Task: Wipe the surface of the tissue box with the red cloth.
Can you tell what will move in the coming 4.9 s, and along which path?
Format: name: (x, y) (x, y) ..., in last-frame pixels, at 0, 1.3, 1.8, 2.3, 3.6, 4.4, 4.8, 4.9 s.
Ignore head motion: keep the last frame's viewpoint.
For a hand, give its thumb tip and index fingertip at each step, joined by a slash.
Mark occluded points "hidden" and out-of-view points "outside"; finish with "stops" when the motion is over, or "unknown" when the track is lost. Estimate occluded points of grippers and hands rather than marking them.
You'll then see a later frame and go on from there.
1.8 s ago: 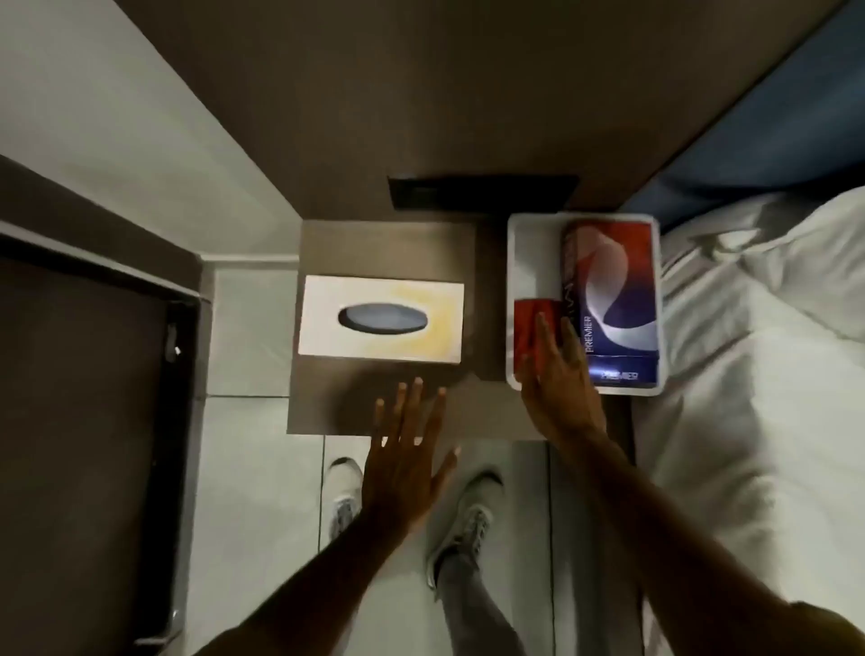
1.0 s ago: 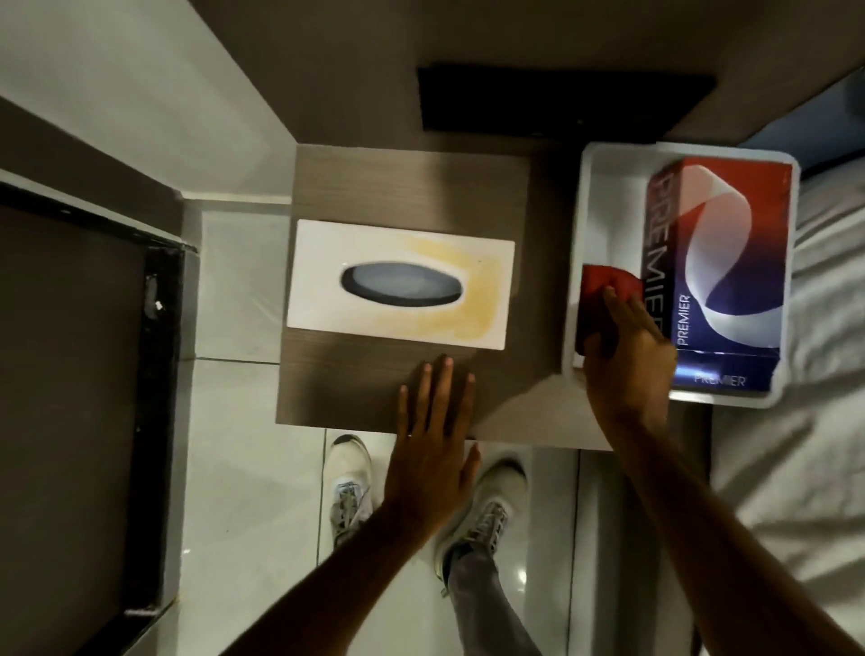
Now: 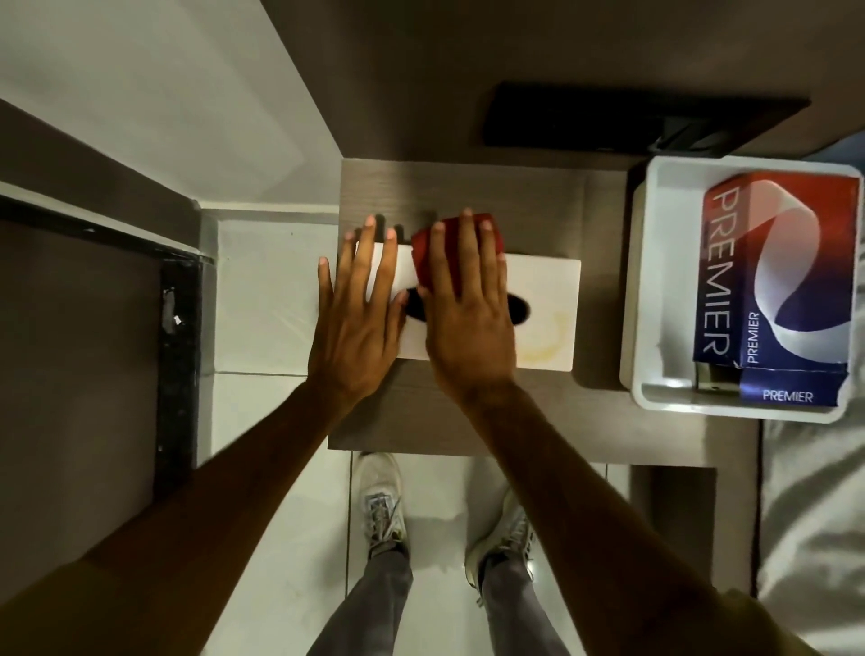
red cloth: (457, 254) (457, 334) (468, 343) (521, 356) (451, 268) (505, 335) (501, 338) (442, 341)
left hand: (406, 292)/(386, 242) (398, 298)/(386, 248) (399, 298)/(382, 247) (396, 295)/(385, 248) (392, 299)/(384, 252) stops
right hand: (428, 291)/(447, 228) (457, 395)/(449, 316) (455, 383)/(471, 319) (501, 391)/(528, 333) (432, 317)/(444, 241) (476, 380)/(500, 314) (476, 391)/(493, 319) (451, 408)/(436, 327)

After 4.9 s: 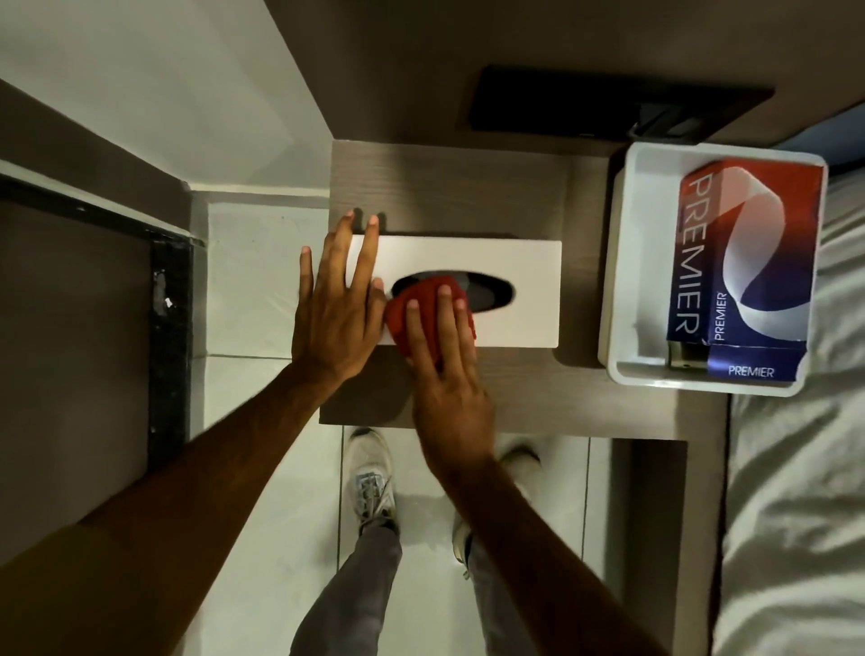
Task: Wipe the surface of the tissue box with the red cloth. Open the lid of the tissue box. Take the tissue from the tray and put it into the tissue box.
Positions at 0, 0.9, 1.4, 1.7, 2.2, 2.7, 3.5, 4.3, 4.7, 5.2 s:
red cloth: (428, 318) (422, 363) (648, 304) (646, 315) stops
white tissue box lid with oval slot: (453, 291) (453, 291) (453, 291) (451, 291) (453, 290) (455, 290) (461, 345) (441, 380) (425, 378) (425, 378)
red and blue Premier tissue carton: (746, 268) (746, 268) (746, 268) (746, 268) (746, 268) (746, 268) (746, 268) (746, 268) (752, 268) (802, 267)
left hand: (378, 276)/(369, 228) (381, 277)/(369, 224) (400, 287)/(348, 268) (406, 291)/(345, 255) (407, 276)/(345, 243) (411, 278)/(352, 238) (407, 330)/(350, 284) (405, 376)/(344, 340) (471, 398)/(458, 361) (789, 379)/(734, 319)
right hand: (437, 382)/(422, 303) (446, 423)/(418, 346) (645, 320)/(663, 292) (660, 316)/(667, 297) (503, 289)/(558, 281) (504, 280)/(556, 274) (516, 349)/(565, 333) (515, 374)/(556, 353) (708, 365)/(787, 323) outside/(852, 324)

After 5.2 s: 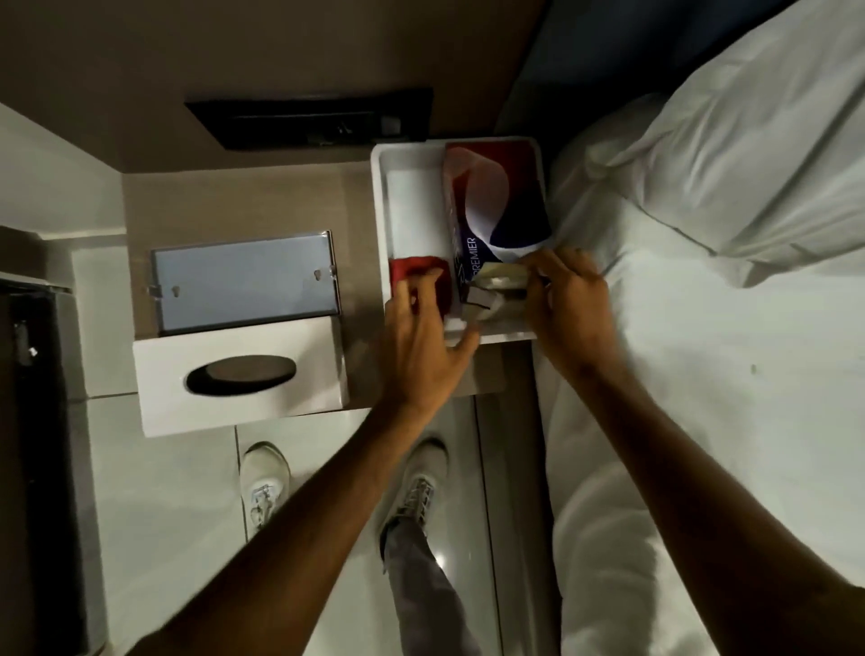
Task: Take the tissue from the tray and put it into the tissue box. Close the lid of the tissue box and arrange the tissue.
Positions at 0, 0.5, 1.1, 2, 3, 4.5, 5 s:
white tissue box lid with oval slot: (241, 375) (241, 375) (241, 375) (241, 375) (241, 375) (241, 375) (236, 357)
red and blue Premier tissue carton: (497, 227) (506, 226) (517, 222) (518, 210) (468, 225) stops
stack of white tissues: hidden (533, 230) (533, 230) (515, 243) (278, 328) (229, 273) (229, 273)
left hand: (478, 317)/(439, 276) (485, 260)/(471, 210) (473, 238)/(488, 183) (473, 224)/(474, 173) (246, 339)/(265, 353) (123, 318)/(105, 300) (173, 350)/(131, 343)
right hand: (539, 276)/(525, 266) (556, 214)/(545, 201) (590, 237)/(596, 213) (523, 300)/(520, 255) (350, 300)/(341, 252) (295, 278)/(324, 266) (274, 348)/(330, 328)

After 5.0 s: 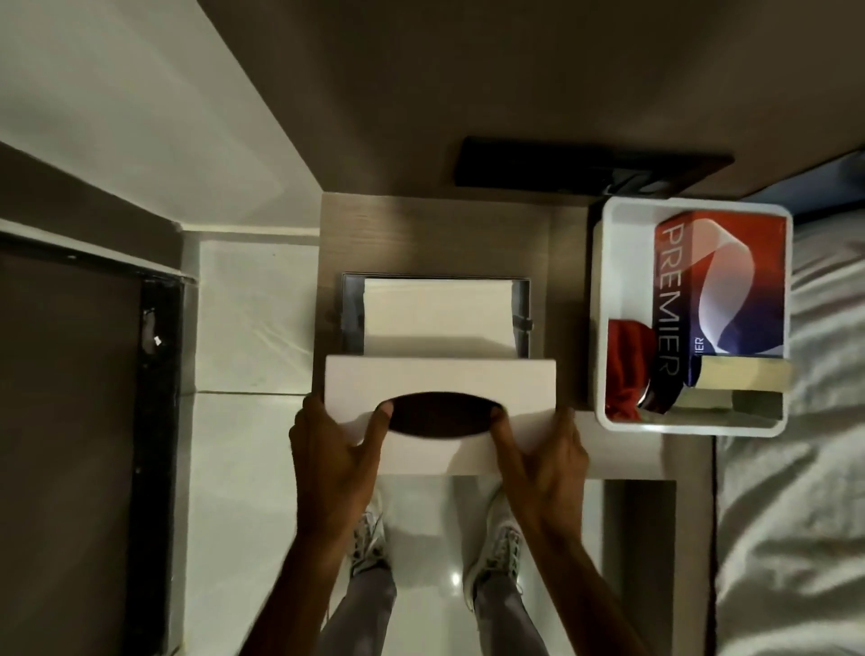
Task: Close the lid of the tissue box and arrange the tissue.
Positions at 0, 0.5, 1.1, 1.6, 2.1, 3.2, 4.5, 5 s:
white tissue box lid with oval slot: (441, 415) (442, 320) (442, 318) (442, 318) (441, 318) (441, 321) stops
left hand: (391, 405)/(332, 383) (389, 309)/(334, 295) (391, 306)/(339, 294) (395, 314)/(348, 292) (394, 313)/(340, 289) (394, 311)/(337, 288) (393, 315)/(335, 291) (375, 327)/(335, 289)
right hand: (496, 418)/(543, 396) (492, 315)/(537, 306) (492, 313)/(536, 303) (493, 314)/(533, 303) (482, 310)/(529, 301) (490, 315)/(531, 305) (492, 323)/(537, 313) (488, 321)/(547, 309)

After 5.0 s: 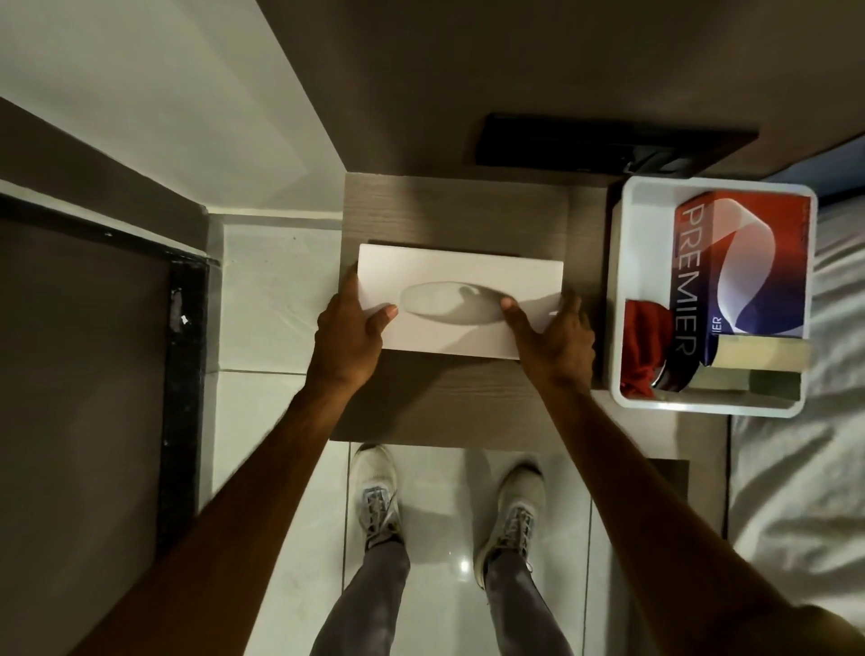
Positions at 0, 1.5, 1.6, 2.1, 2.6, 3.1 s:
stack of white tissues: (456, 303) (456, 303) (456, 303) (434, 308) (447, 303) (457, 304)
left hand: (397, 301)/(359, 265) (396, 309)/(374, 262) (396, 311)/(374, 263) (397, 312)/(374, 269) (398, 314)/(375, 265) (399, 326)/(370, 278)
right hand: (506, 297)/(564, 287) (458, 315)/(461, 306) (451, 318)/(453, 307) (452, 314)/(458, 304) (469, 279)/(478, 269) (503, 344)/(524, 306)

